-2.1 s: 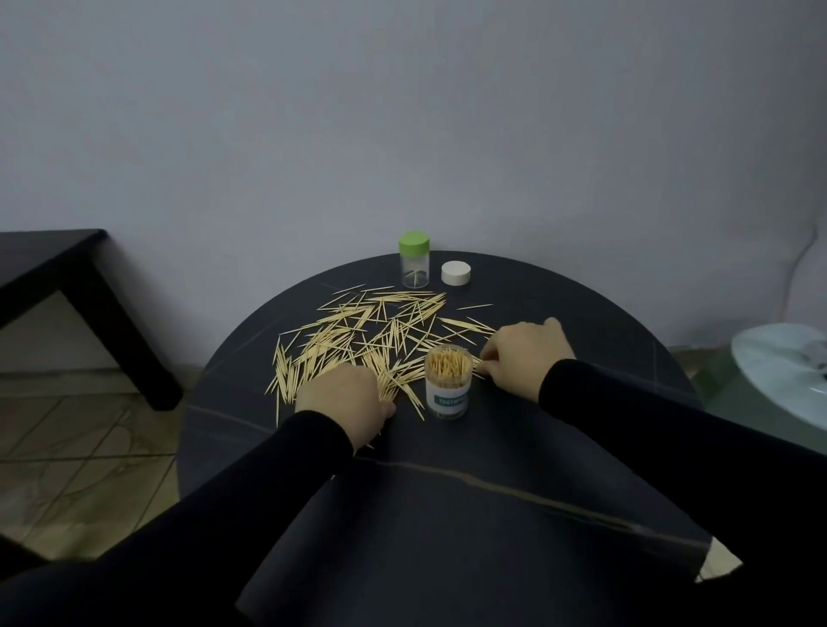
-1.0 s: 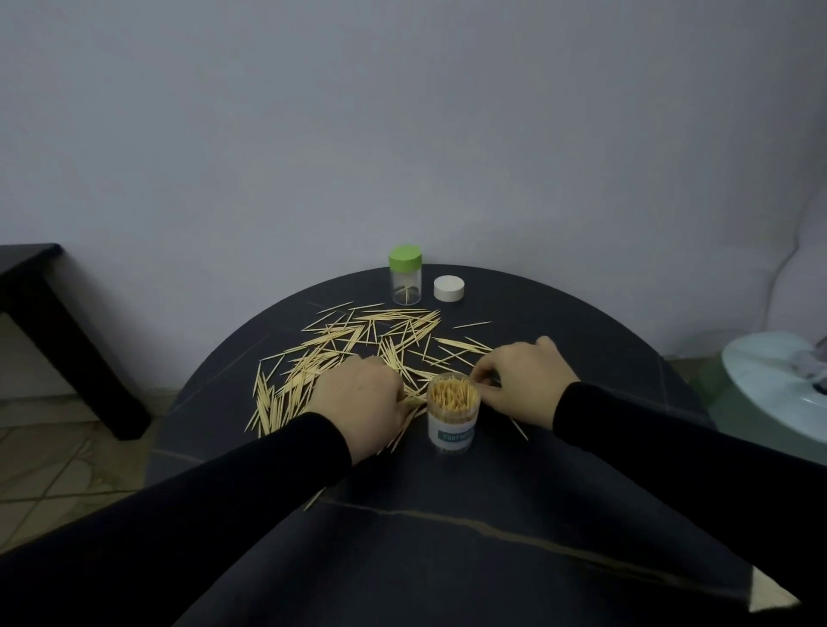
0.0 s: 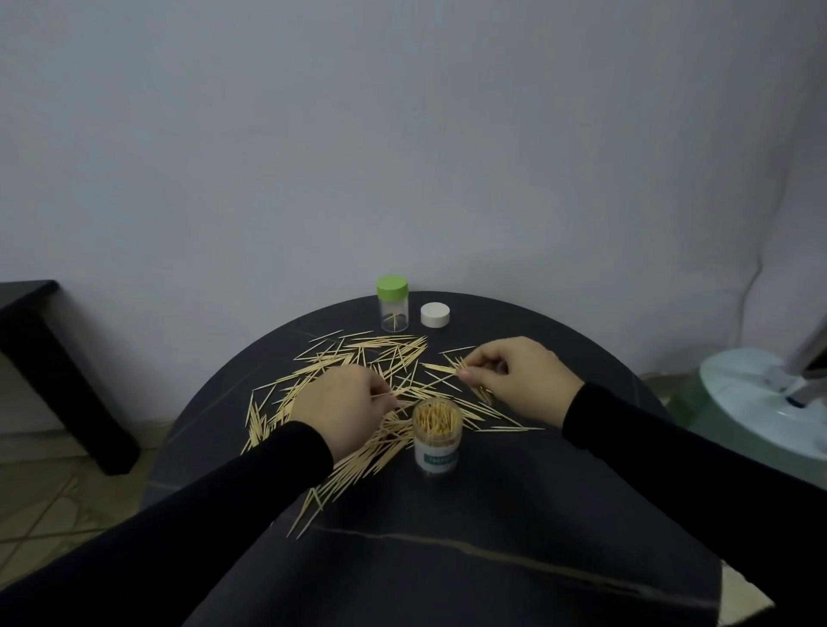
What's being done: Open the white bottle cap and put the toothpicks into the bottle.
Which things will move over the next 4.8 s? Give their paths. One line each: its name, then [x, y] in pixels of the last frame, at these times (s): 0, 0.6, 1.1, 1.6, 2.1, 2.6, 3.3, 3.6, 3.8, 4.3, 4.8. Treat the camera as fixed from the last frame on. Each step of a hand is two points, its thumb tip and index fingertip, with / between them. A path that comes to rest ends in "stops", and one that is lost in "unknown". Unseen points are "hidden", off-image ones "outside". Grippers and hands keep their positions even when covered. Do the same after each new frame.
small bunch of toothpicks: [473, 381] [455, 365] [448, 396] hidden hidden hidden hidden hidden hidden hidden hidden
small bunch of toothpicks: [394, 393] [426, 356] [429, 363] [437, 380] [434, 377] [436, 396] [436, 403] hidden hidden hidden hidden
left hand: [399, 386]/[394, 389] [430, 365]/[439, 358] [431, 368]/[439, 358] [438, 382]/[447, 372] [432, 368]/[441, 364] [440, 386]/[444, 382] [444, 410]/[448, 403] [463, 412]/[465, 393] [450, 392]/[454, 383] [429, 413]/[442, 382] [417, 393]/[428, 375]
right hand: [456, 366]/[455, 370] [447, 361]/[441, 357] [443, 397]/[441, 393] [447, 437]/[432, 385] [437, 445]/[429, 410] [442, 444]/[424, 401] [435, 443]/[423, 411] [431, 440]/[430, 424] [431, 442]/[423, 414] [435, 443]/[422, 396] [439, 439]/[426, 392]

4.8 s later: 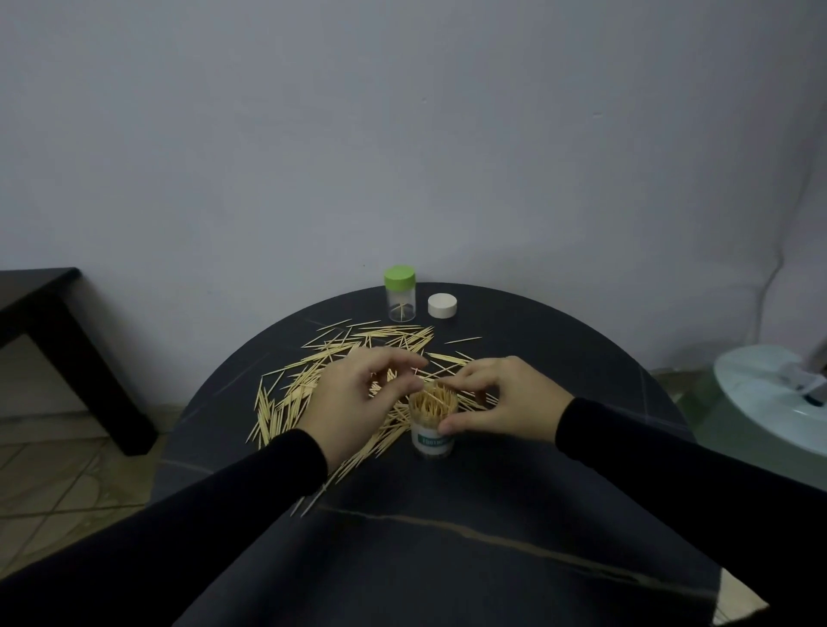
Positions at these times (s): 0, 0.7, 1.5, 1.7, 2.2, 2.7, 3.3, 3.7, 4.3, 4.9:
small bunch of toothpicks: hidden hidden hidden hidden hidden hidden hidden hidden [460, 366] [439, 368]
left hand: [419, 380]/[429, 362] [433, 411]/[446, 388] [399, 384]/[399, 360] [410, 429]/[414, 380] [414, 409]/[413, 383] [413, 395]/[413, 386] [402, 390]/[406, 381] [388, 368]/[389, 364] [389, 357]/[388, 360] [426, 377]/[435, 375]
right hand: [440, 425]/[429, 380] [436, 427]/[421, 384] [454, 408]/[472, 367] [465, 418]/[478, 361] [478, 400]/[488, 388] [443, 393]/[449, 378] [459, 388]/[457, 383] [466, 373]/[462, 371] [458, 360]/[454, 361] [435, 376]/[429, 368]

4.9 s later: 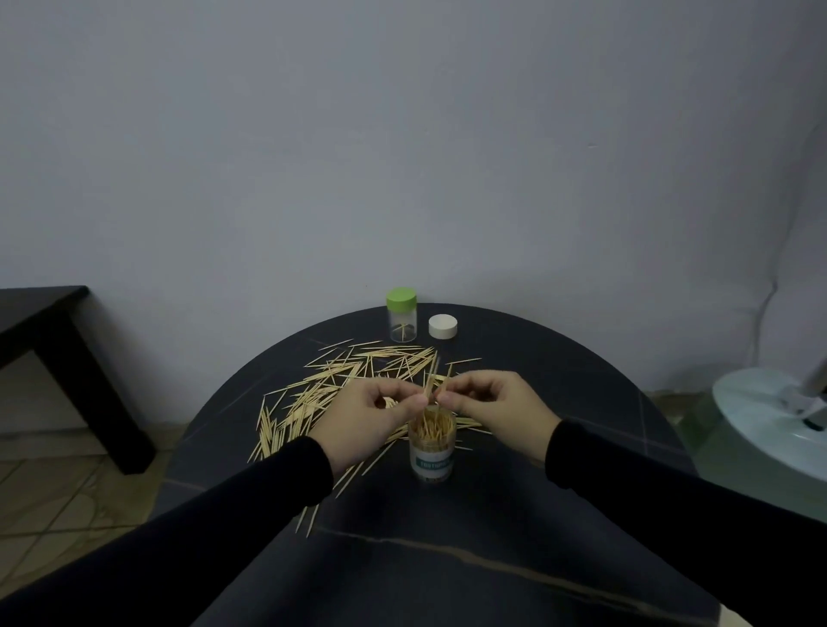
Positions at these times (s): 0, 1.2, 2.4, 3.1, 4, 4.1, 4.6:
small bunch of toothpicks: [439, 390] [431, 414] hidden hidden hidden hidden hidden
small bunch of toothpicks: [428, 387] [421, 402] hidden hidden hidden hidden hidden
left hand: [427, 399]/[435, 397] [425, 402]/[427, 389] [428, 423]/[435, 415] [401, 405]/[401, 377] [411, 412]/[407, 406] [407, 410]/[401, 406] [397, 388]/[392, 389]
right hand: [436, 398]/[430, 390] [424, 417]/[424, 403] [433, 459]/[421, 406] [462, 408]/[458, 394] [449, 414]/[445, 405] [449, 413]/[447, 408] [453, 394]/[449, 392]

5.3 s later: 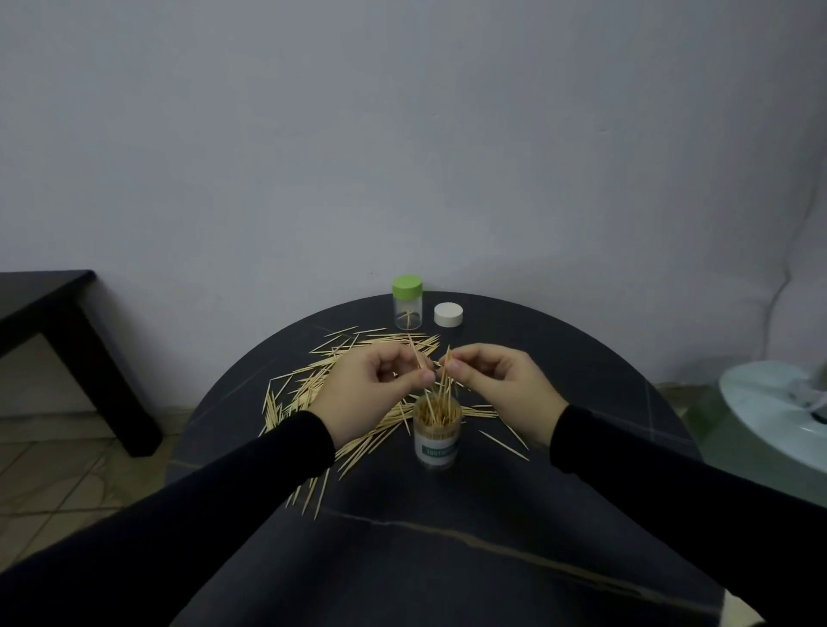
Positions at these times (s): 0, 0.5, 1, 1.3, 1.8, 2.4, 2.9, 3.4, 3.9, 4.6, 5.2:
open toothpick bottle with label: [437, 433] [437, 433] [437, 433] [437, 433] [437, 433] [437, 433] [437, 433] [443, 426] [446, 426] [448, 415] [448, 417]
small bunch of toothpicks: [445, 376] [443, 396] hidden hidden hidden hidden hidden hidden hidden hidden hidden
small bunch of toothpicks: [423, 370] [430, 392] hidden hidden hidden hidden hidden hidden hidden hidden hidden
left hand: [433, 376]/[435, 372] [436, 392]/[440, 388] [427, 387]/[444, 378] [440, 430]/[450, 360] [466, 438]/[462, 363] [433, 407]/[445, 380] [453, 446]/[442, 362] [460, 450]/[448, 385] [463, 448]/[450, 386] [466, 436]/[450, 381] [464, 436]/[451, 380]
right hand: [446, 368]/[437, 359] [441, 386]/[434, 378] [444, 423]/[435, 379] [445, 437]/[430, 396] [444, 428]/[437, 389] [443, 431]/[432, 390] [451, 444]/[441, 397] [507, 438]/[523, 421] [479, 394]/[480, 389] [455, 394]/[453, 363] [456, 385]/[457, 379]

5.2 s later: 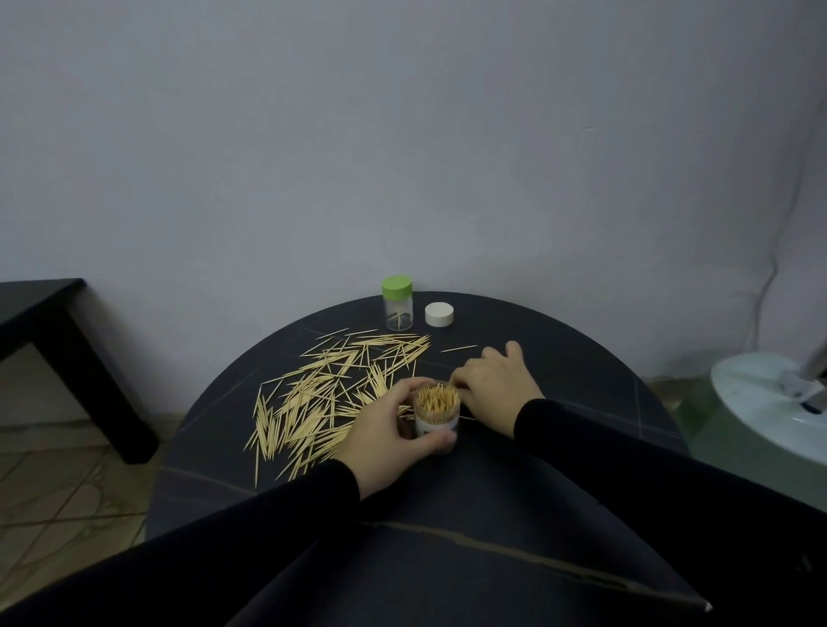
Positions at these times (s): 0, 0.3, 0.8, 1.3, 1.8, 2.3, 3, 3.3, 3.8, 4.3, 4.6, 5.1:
small bunch of toothpicks: hidden [462, 392] [453, 331] [441, 382] hidden hidden hidden hidden hidden hidden hidden hidden
small bunch of toothpicks: hidden hidden hidden hidden hidden hidden [465, 397] [468, 388] [447, 358] [430, 368] [425, 381] [416, 387]
right hand: [445, 385]/[447, 378] [454, 379]/[452, 374] [450, 344]/[444, 339] [432, 391]/[434, 383] [436, 411]/[419, 387] [457, 361]/[436, 342] [460, 388]/[461, 380] [465, 384]/[463, 374] [447, 358]/[440, 350] [422, 367]/[413, 362] [422, 391]/[415, 384] [414, 389]/[409, 377]

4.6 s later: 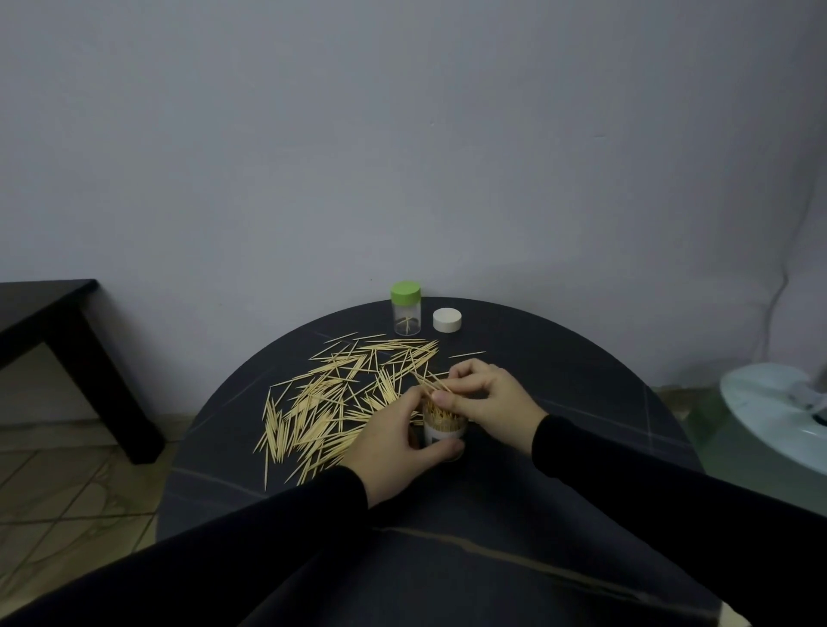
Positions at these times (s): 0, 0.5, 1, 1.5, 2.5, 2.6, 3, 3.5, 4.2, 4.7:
few wooden toothpicks: hidden hidden hidden hidden hidden hidden hidden [461, 355] [470, 383] [508, 383]
right hand: [431, 397]/[424, 389] [424, 394]/[418, 382] [429, 385]/[428, 385] [441, 388]/[434, 372] [462, 411]/[449, 395] [457, 415]/[445, 398] [456, 411]/[442, 394] [483, 371]/[464, 338] [468, 375]/[466, 375] [530, 384]/[525, 377]

